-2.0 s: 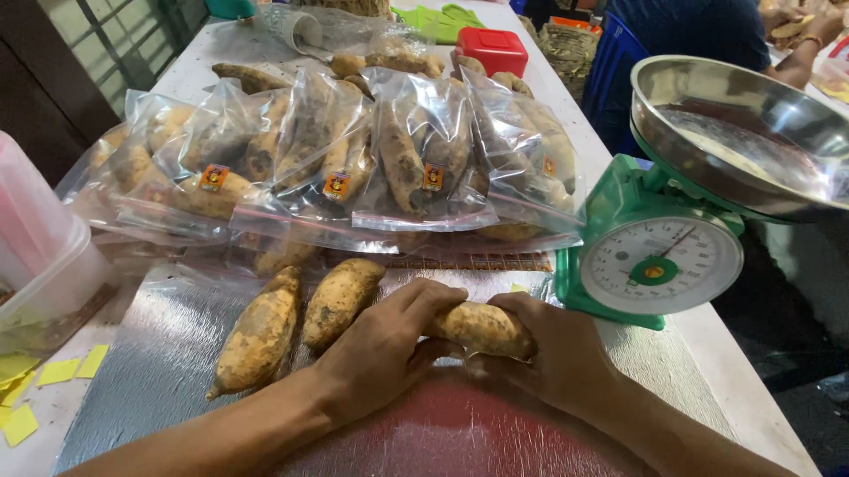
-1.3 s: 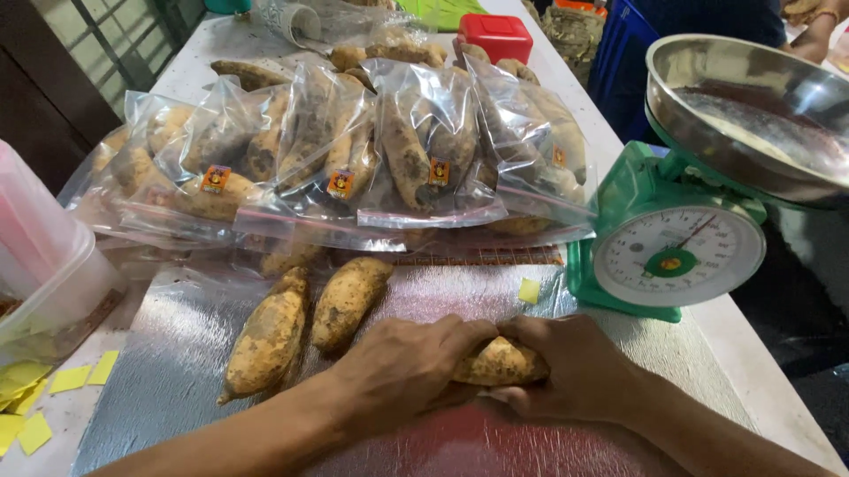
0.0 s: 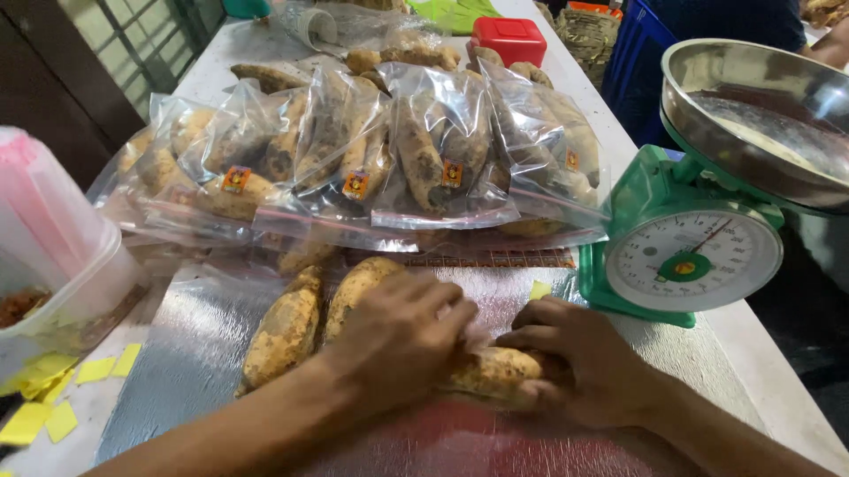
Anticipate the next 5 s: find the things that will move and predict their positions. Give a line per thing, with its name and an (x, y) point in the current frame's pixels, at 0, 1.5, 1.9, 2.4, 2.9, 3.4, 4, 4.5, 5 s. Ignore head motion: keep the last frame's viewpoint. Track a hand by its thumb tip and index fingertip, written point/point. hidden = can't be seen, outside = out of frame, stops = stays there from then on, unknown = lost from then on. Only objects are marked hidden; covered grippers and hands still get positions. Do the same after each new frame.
left hand: (482, 346)/(467, 313) (399, 242)/(382, 266) (372, 236)/(365, 260) (374, 235)/(370, 245) (381, 240)/(376, 257) (386, 239)/(381, 256) (401, 240)/(400, 258) (371, 267)/(363, 283) (363, 384)/(385, 343)
right hand: (503, 394)/(498, 348) (455, 245)/(452, 242) (456, 238)/(454, 245) (453, 237)/(451, 242) (453, 235)/(456, 242) (450, 241)/(442, 238) (436, 236)/(439, 247) (460, 263)/(460, 262) (473, 402)/(457, 347)

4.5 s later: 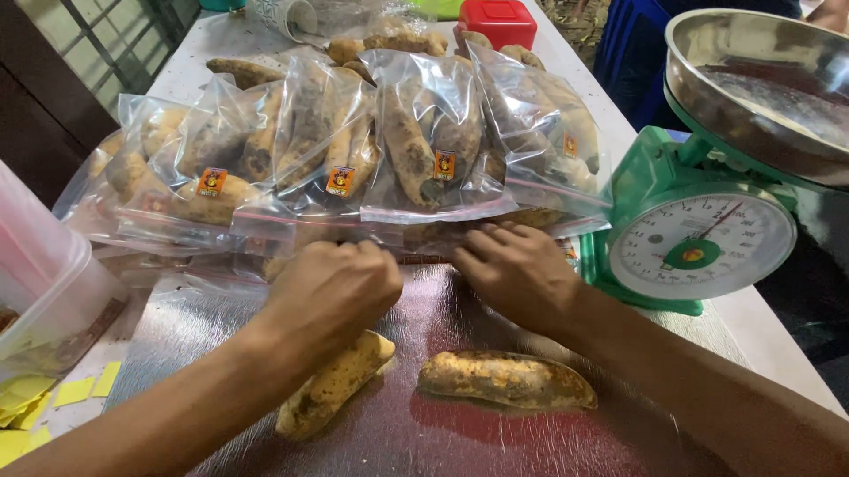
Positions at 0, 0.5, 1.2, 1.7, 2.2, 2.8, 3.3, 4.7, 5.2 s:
long mottled sweet potato: (507, 380) (493, 376) (559, 341) (539, 344) (554, 331) (551, 342) (537, 342) (531, 332) (539, 331)
left hand: (367, 267)/(359, 285) (363, 392)/(385, 347) (506, 427)/(524, 285) (504, 368)/(521, 307) (537, 393)/(560, 376) (532, 375)/(550, 333) (533, 380)/(527, 303) (525, 362)/(521, 293) (517, 339)/(498, 337)
right hand: (461, 260)/(461, 259) (481, 409)/(462, 350) (541, 321)/(552, 296) (551, 292)/(534, 313) (562, 278)/(559, 311) (564, 278)/(554, 312) (575, 281)/(548, 305) (548, 319)/(531, 302) (559, 332)/(539, 308)

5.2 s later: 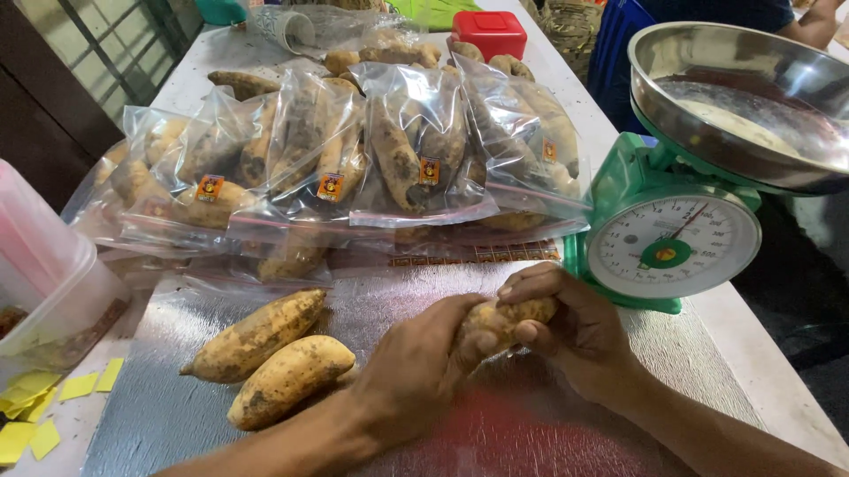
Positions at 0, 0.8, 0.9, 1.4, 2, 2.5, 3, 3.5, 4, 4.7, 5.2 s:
long mottled sweet potato: (501, 322) (495, 311) (495, 319) (507, 356) (508, 337) (513, 338) (512, 336) (511, 337) (501, 341) (507, 338) (508, 316)
left hand: (487, 331)/(475, 332) (482, 330)/(473, 300) (470, 324)/(469, 303) (513, 381)/(503, 337) (482, 361)/(515, 335) (498, 363)/(511, 338) (495, 362)/(511, 337) (492, 363)/(511, 339) (489, 354)/(497, 322) (490, 361)/(506, 328) (484, 358)/(500, 310)
right hand: (527, 326)/(510, 303) (544, 274)/(531, 288) (523, 303)/(512, 299) (493, 366)/(510, 319) (494, 365)/(525, 336) (495, 370)/(523, 333) (495, 368)/(517, 328) (497, 366)/(517, 328) (489, 373)/(507, 323) (494, 372)/(491, 309) (496, 333)/(499, 284)

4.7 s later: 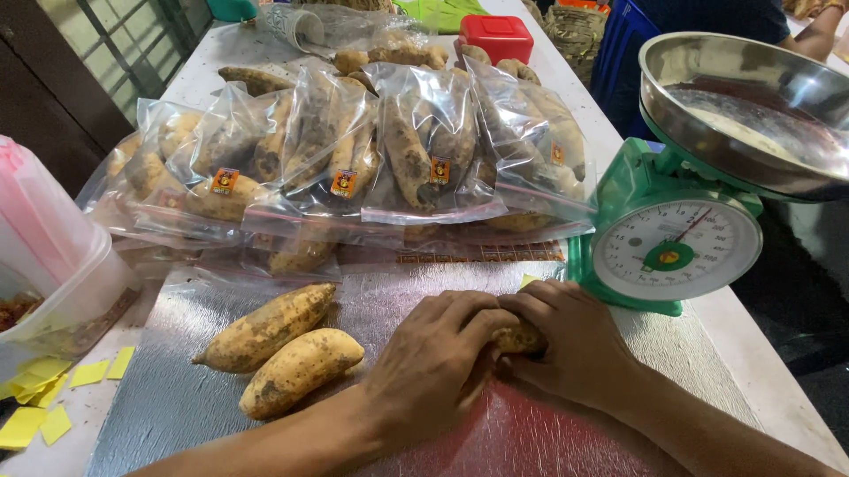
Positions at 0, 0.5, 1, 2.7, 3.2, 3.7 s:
long mottled sweet potato: (515, 335) (516, 313) (515, 310) (706, 295) (723, 153) (735, 58)
left hand: (499, 356)/(516, 324) (493, 353)/(509, 307) (492, 356)/(508, 305) (456, 304)/(464, 262) (498, 360)/(510, 355) (508, 392)/(524, 381)
right hand: (499, 369)/(497, 307) (503, 331)/(507, 283) (512, 323)/(511, 280) (589, 310)/(631, 231) unknown

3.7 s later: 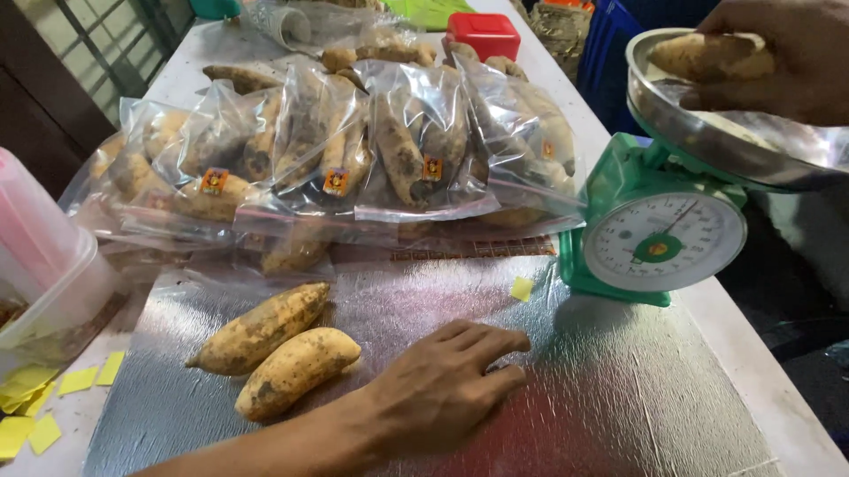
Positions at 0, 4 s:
long mottled sweet potato: (714, 58) (730, 117)
left hand: (503, 387)/(518, 376) (510, 396)/(502, 392)

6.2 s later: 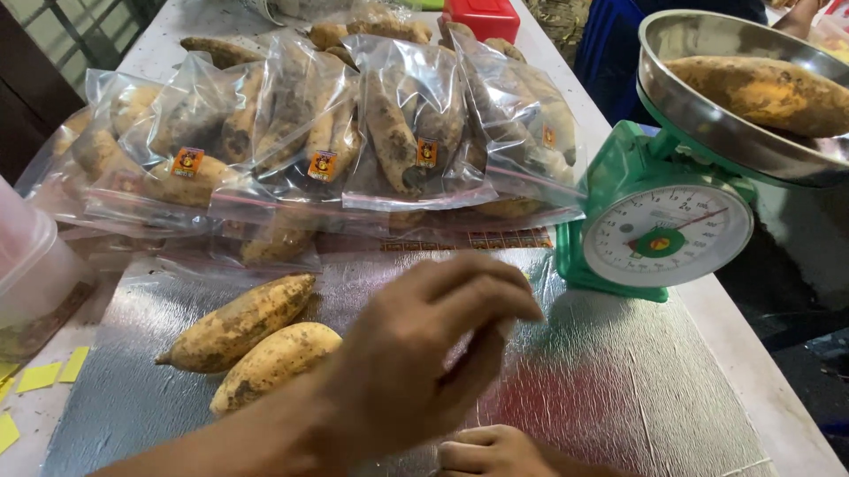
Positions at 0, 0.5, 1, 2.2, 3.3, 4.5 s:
short plump yellow sweet potato: (276, 366) (276, 366) (326, 379) (482, 290) (488, 295) (491, 302)
left hand: (510, 318)/(537, 315) (371, 355)/(354, 276) (350, 384)/(341, 336) (447, 316)/(443, 271) (451, 335)/(486, 299) (447, 328)/(487, 302)
right hand: (463, 459)/(438, 457) (449, 462)/(448, 462) (428, 471)/outside (512, 301)/(496, 292) (505, 305)/(488, 294) (492, 313)/(479, 293)

